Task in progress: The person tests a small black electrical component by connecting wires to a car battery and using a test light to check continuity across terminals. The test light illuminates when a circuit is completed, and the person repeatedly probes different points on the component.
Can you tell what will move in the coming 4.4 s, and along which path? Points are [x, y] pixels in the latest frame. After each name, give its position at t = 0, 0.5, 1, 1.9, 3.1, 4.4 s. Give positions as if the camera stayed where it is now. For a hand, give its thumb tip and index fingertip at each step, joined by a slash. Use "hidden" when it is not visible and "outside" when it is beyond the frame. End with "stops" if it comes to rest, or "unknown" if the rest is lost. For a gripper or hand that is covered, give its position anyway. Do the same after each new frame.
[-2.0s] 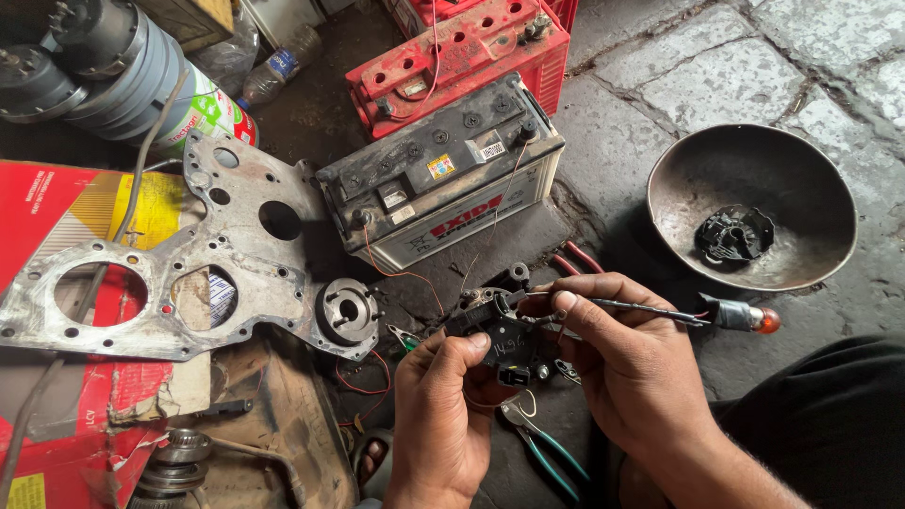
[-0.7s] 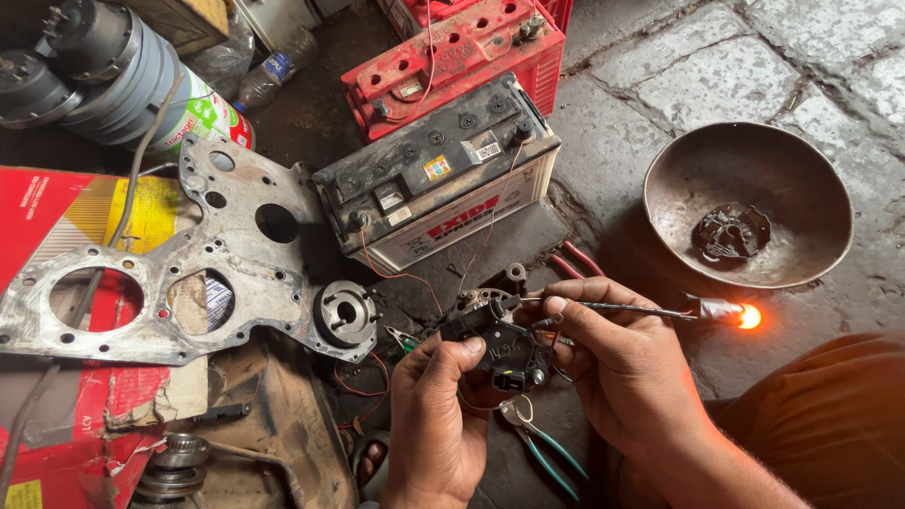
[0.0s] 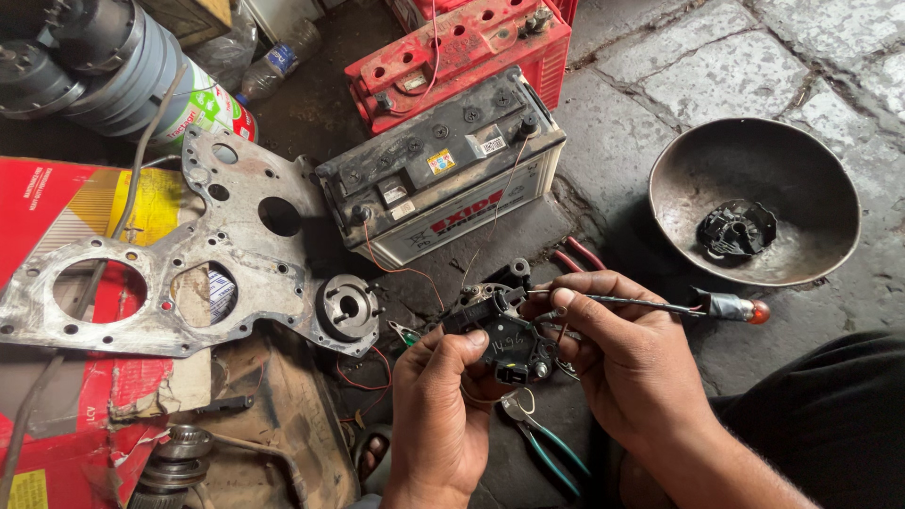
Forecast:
test light with amber bulb: [707, 307] [702, 304] [566, 249] [566, 254] [632, 311] [628, 258]
black regulator with white handwriting: [499, 338] [500, 339] [434, 368] [493, 294] [503, 315] [503, 315]
plain black regulator with pale terminal: hidden hidden [447, 417] [447, 417] [462, 423] [500, 312]
short white wire: [522, 400] [522, 400] [522, 400] hidden hidden [432, 435]
left hand: [474, 336]/[484, 336] [473, 343]/[485, 340] [398, 370]/[408, 361] [419, 379]/[408, 378] [472, 424]/[464, 435] [422, 359]/[443, 350]
right hand: [571, 294]/[563, 284] [564, 294]/[556, 284] [534, 336]/[519, 337] [526, 298]/[547, 317] [592, 327]/[566, 348] [546, 338]/[539, 339]

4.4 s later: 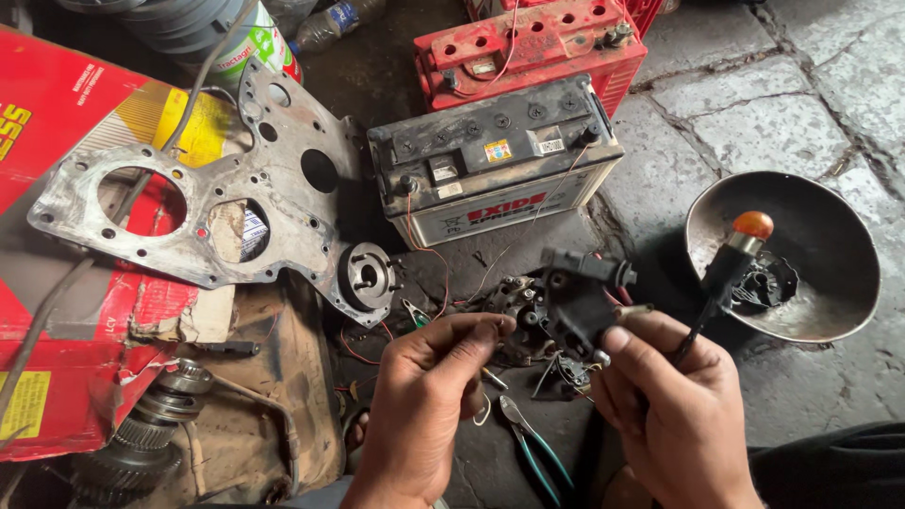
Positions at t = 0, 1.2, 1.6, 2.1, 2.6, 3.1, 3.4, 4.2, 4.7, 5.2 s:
test light with amber bulb: [724, 271] [646, 291] [617, 296] [724, 258] [741, 376] [727, 359] [729, 349] [732, 338] [733, 320] [742, 326]
plain black regulator with pale terminal: [584, 300] [536, 341] [515, 349] [486, 334] [486, 339] [487, 345] [485, 341] [484, 344] [509, 353] [529, 368]
short white wire: [484, 410] [516, 403] [504, 411] [493, 390] [482, 395] [483, 400] [484, 396] [491, 400] [505, 413] [538, 435]
left hand: [487, 333]/[508, 329] [508, 345]/[513, 333] [504, 346]/[504, 329] [474, 334]/[468, 304] [476, 332]/[467, 303] [477, 336]/[468, 310] [475, 333]/[466, 307] [473, 337]/[473, 317] [490, 347]/[492, 327] [505, 355]/[519, 344]
right hand: [617, 336]/[607, 336] [565, 368]/[557, 364] [550, 377]/[544, 371] [618, 337]/[620, 302] [565, 377]/[578, 365] [561, 379]/[569, 369] [580, 361]/[589, 349] [598, 340]/[607, 328] [617, 327]/[620, 317] [622, 329]/[624, 321]

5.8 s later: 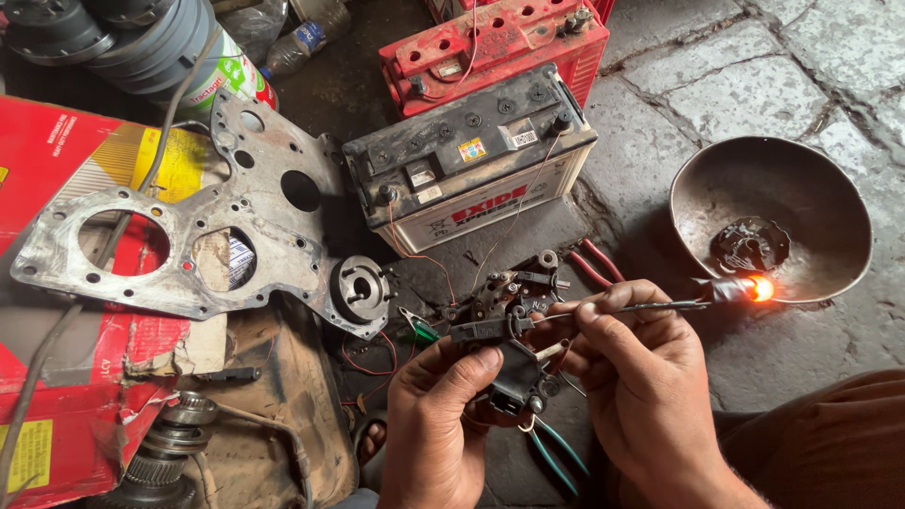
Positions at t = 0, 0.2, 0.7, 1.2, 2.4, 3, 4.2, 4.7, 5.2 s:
test light with amber bulb: [711, 294] [710, 297] [705, 293] [706, 291] [705, 291] [712, 294] [731, 308] [678, 320] [702, 302]
plain black regulator with pale terminal: [506, 362] [507, 363] [506, 363] [506, 362] [503, 363] [503, 362] [281, 360] [342, 336] [354, 331]
short white wire: [526, 426] [528, 425] [524, 425] [522, 424] [519, 422] [518, 420] [370, 375] [385, 409] [382, 400]
left hand: [488, 352]/[504, 337] [488, 353]/[504, 335] [488, 353]/[501, 338] [488, 354]/[498, 337] [487, 356]/[490, 338] [491, 358]/[493, 341] [260, 340]/[234, 320] [319, 343]/[316, 322] [331, 338]/[323, 318]
right hand: [596, 316]/[602, 305] [601, 313]/[607, 307] [591, 317]/[601, 309] [590, 318]/[600, 309] [585, 318]/[598, 311] [587, 319]/[598, 313] [627, 309]/[627, 302] [601, 320]/[610, 311] [608, 322]/[615, 315]

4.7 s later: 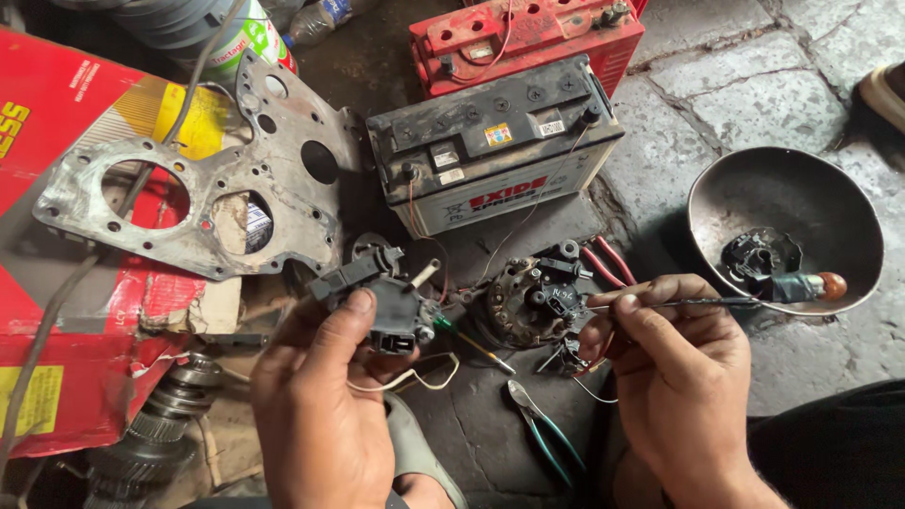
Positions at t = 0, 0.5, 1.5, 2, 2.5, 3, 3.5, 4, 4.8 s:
test light with amber bulb: [771, 291] [791, 278] [606, 276] [459, 358] [453, 451] [446, 447] [374, 469] stops
plain black regulator with pale terminal: [379, 300] [388, 297] [495, 322] [260, 285] [308, 261] [336, 271] [355, 279] [333, 277] [261, 288]
short white wire: [417, 376] [413, 367] [493, 391] [419, 386] [345, 382] [354, 409] [402, 337] [354, 385] [399, 347]
left hand: [356, 304]/[352, 284] [366, 301]/[358, 282] [473, 311]/[475, 297] [285, 315]/[242, 302] [278, 276]/[280, 251] [324, 277]/[302, 258] [349, 288]/[321, 264] [315, 288]/[290, 267] [315, 301]/[269, 243]
right hand: [635, 308]/[646, 298] [642, 310]/[651, 303] [554, 341]/[533, 330] [491, 365]/[491, 398] [461, 452]/[481, 454] [459, 438]/[484, 422] [408, 335]/[411, 312] [367, 355]/[370, 378] [415, 366]/[425, 363]

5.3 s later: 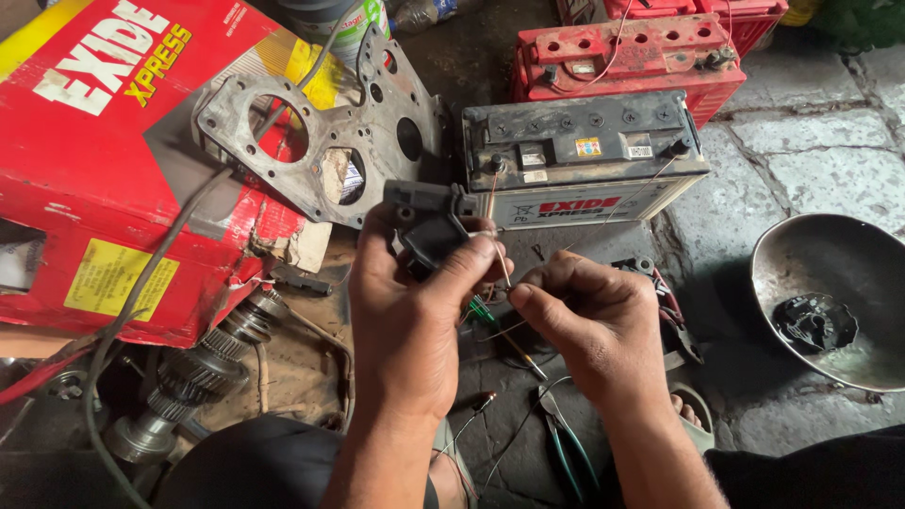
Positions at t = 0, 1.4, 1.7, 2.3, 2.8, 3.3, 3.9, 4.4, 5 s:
test light with amber bulb: [482, 404] [482, 404] [482, 404] [482, 404] [482, 404] [482, 404] [485, 379] outside outside
plain black regulator with pale terminal: [428, 226] [433, 233] [438, 226] [440, 227] [434, 226] [401, 223] [436, 228] [563, 248] [649, 297]
short white wire: [505, 274] [502, 289] hidden hidden hidden [477, 353] [502, 314] hidden hidden
left hand: [481, 239]/[455, 212] [505, 251]/[463, 221] [514, 252]/[468, 222] [511, 248]/[469, 218] [507, 251]/[469, 225] [472, 244]/[435, 219] [502, 247]/[462, 219] [614, 283]/[582, 234] [688, 326]/[664, 266]
right hand: [520, 294]/[527, 301] [511, 294]/[513, 294] [510, 295]/[512, 297] [507, 290]/[511, 301] [499, 292]/[501, 294] [455, 346]/[469, 365] [463, 420]/[459, 431] [806, 322]/[837, 295] [692, 305]/[696, 283]

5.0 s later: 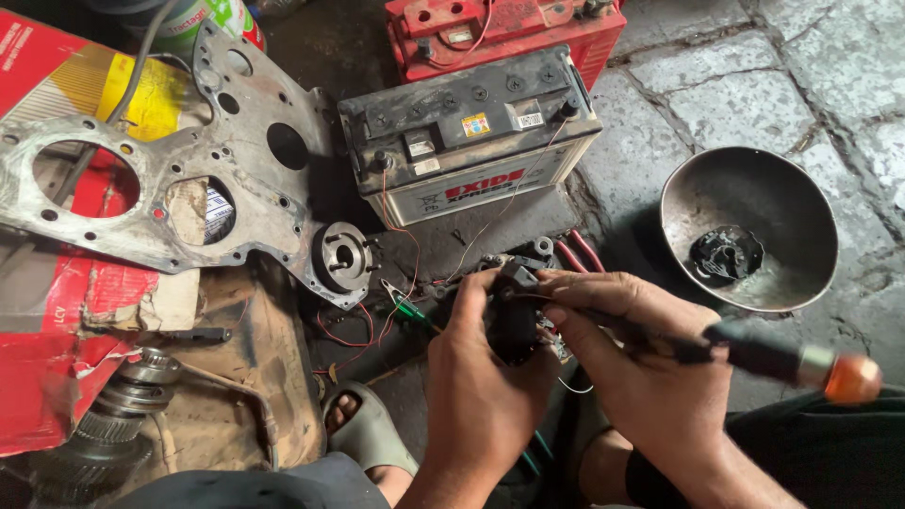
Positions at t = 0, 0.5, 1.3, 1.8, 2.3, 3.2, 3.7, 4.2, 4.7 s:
test light with amber bulb: [756, 353] [700, 330] [856, 210] [872, 198] [878, 187] outside outside outside outside
plain black regulator with pale terminal: [515, 311] [516, 297] [520, 268] [517, 263] [511, 263] [550, 290] [541, 288] stops
left hand: [556, 336]/[524, 274] [550, 311]/[517, 256] [553, 298]/[498, 201] [556, 298]/[510, 207] [555, 298]/[509, 207] [585, 330]/[534, 197] [553, 327]/[539, 226] [562, 320]/[551, 248] [562, 324]/[552, 252]
right hand: [555, 314]/[554, 292] [543, 305]/[544, 284] [612, 258]/[624, 250] [611, 255]/[624, 250] [617, 255]/[635, 254] [621, 268]/[625, 260] [612, 258]/[620, 244] [583, 274]/[586, 258] [570, 285]/[570, 268]

